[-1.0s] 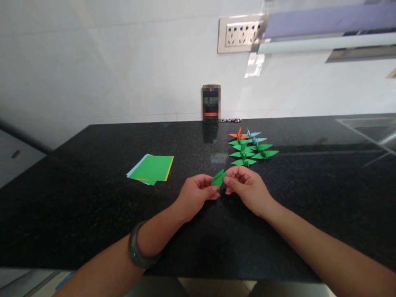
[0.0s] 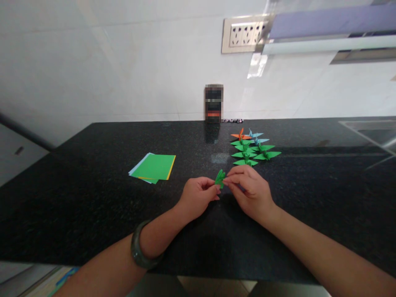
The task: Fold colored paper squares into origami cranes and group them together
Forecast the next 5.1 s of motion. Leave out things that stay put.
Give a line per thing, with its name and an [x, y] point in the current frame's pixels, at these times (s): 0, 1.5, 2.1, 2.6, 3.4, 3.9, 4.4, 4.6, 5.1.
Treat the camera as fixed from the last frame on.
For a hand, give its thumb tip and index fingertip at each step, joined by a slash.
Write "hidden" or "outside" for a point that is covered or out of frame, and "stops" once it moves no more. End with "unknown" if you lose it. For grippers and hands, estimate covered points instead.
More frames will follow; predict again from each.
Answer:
left hand: [223, 187]/[221, 190] [222, 180]/[218, 178] [224, 184]/[224, 175] [224, 188]/[227, 186] [222, 182]/[222, 184] [221, 179]/[223, 186] [222, 181]/[225, 186] [220, 181]/[225, 188] [218, 186]/[219, 191]
right hand: [230, 182]/[224, 184] [219, 186]/[222, 190] [223, 184]/[224, 189] [225, 182]/[224, 178] [224, 191]/[219, 191] [222, 182]/[225, 184] [222, 183]/[221, 186] stops

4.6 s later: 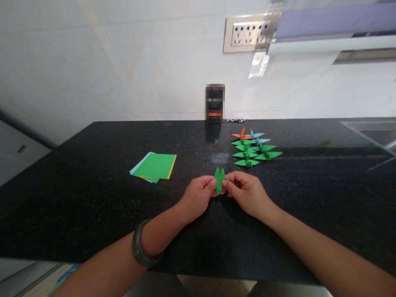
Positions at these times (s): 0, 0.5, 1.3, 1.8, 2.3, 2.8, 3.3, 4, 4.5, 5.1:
left hand: [221, 180]/[226, 188] [219, 185]/[219, 191] [224, 188]/[221, 188] [223, 184]/[221, 190] [222, 182]/[221, 185] [221, 178]/[219, 189] [225, 183]/[221, 186] [224, 182]/[219, 187] [224, 182]/[219, 187] [221, 180]/[217, 184]
right hand: [223, 182]/[222, 186] [222, 183]/[223, 187] [220, 181]/[223, 185] [221, 180]/[224, 185] [221, 181]/[226, 187] [224, 183]/[224, 179] [227, 185]/[227, 186] [228, 188]/[222, 191] [227, 183]/[224, 188] [227, 188]/[220, 187]

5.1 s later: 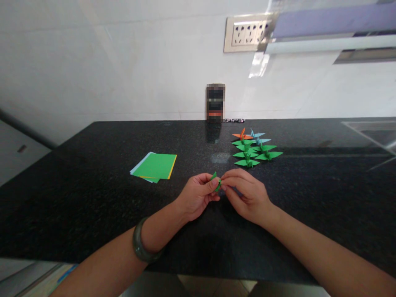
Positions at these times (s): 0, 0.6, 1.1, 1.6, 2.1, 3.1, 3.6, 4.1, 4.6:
green origami crane: [217, 184] [217, 181] [213, 179] [218, 182] [221, 178] [224, 181] [224, 180] [225, 178] [229, 179]
right hand: [228, 188]/[221, 187] [228, 189]/[221, 190] [230, 184]/[226, 184] [225, 183]/[224, 186] [230, 179]/[228, 183] [229, 179]/[232, 181] [231, 178]/[233, 180] [233, 176]/[235, 178] [237, 177]/[238, 179]

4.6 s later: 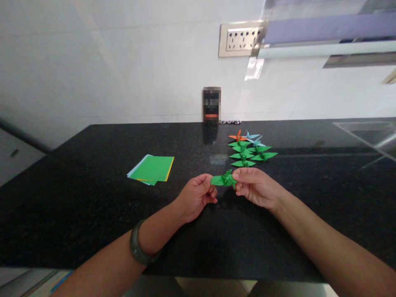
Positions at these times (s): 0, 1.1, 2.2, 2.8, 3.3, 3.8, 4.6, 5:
green origami crane: [225, 180] [268, 165] hidden [276, 164] stops
yellow paper square: [170, 169] [170, 169] [170, 169] [170, 169] [169, 165] [158, 156] [167, 168] [164, 164]
left hand: [216, 178]/[211, 186] [214, 179]/[215, 186] [163, 180]/[156, 180] [161, 180]/[157, 179] [172, 176]/[156, 160] [157, 164]/[153, 167] [145, 180]/[150, 183] [155, 179]/[144, 182]
right hand: [232, 178]/[234, 179] [276, 161]/[280, 167] [246, 170]/[247, 173] [243, 172]/[245, 175] [243, 173]/[245, 177] [243, 173]/[245, 177] [237, 180]/[239, 183] [237, 180]/[239, 183]

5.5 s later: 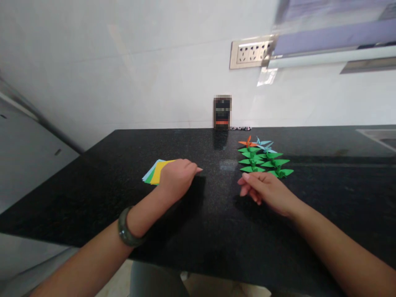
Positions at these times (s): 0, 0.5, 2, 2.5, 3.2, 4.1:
green paper square: [196, 170] [235, 169] [231, 182] [231, 183] [231, 196] [234, 187]
left hand: [200, 169]/[190, 174] [252, 199]/[235, 188] [228, 182]/[233, 178] [229, 179]/[233, 181] [230, 190]/[231, 196] [233, 184]/[233, 190]
right hand: [242, 175]/[240, 186] [247, 173]/[252, 179] [242, 176]/[245, 182] [242, 173]/[248, 183] [236, 184]/[239, 191] [230, 190]/[230, 190]

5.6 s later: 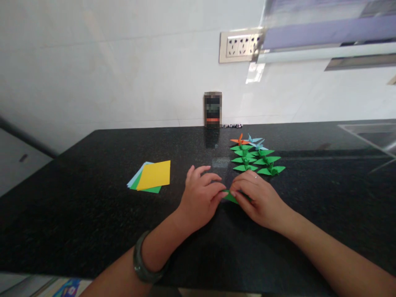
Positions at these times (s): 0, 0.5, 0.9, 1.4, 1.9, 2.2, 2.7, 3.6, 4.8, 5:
green paper square: [230, 196] [223, 192] [221, 184] [225, 197] [224, 192] [226, 194] [227, 197] [232, 207] [227, 197] [223, 191]
left hand: [222, 191]/[225, 188] [210, 180]/[211, 186] [213, 175]/[214, 176] [227, 190]/[225, 195] [223, 187]/[220, 191] [228, 192]/[224, 180] [227, 191]/[226, 193] [231, 200]/[228, 209] [225, 190]/[226, 200] [221, 186]/[222, 195]
right hand: [235, 192]/[232, 196] [241, 181]/[238, 172] [231, 187]/[232, 193] [233, 194]/[227, 194] [227, 195]/[231, 181] [229, 192]/[232, 177] [228, 188]/[232, 191] [227, 193]/[232, 199] [230, 190]/[229, 193] [232, 189]/[232, 196]

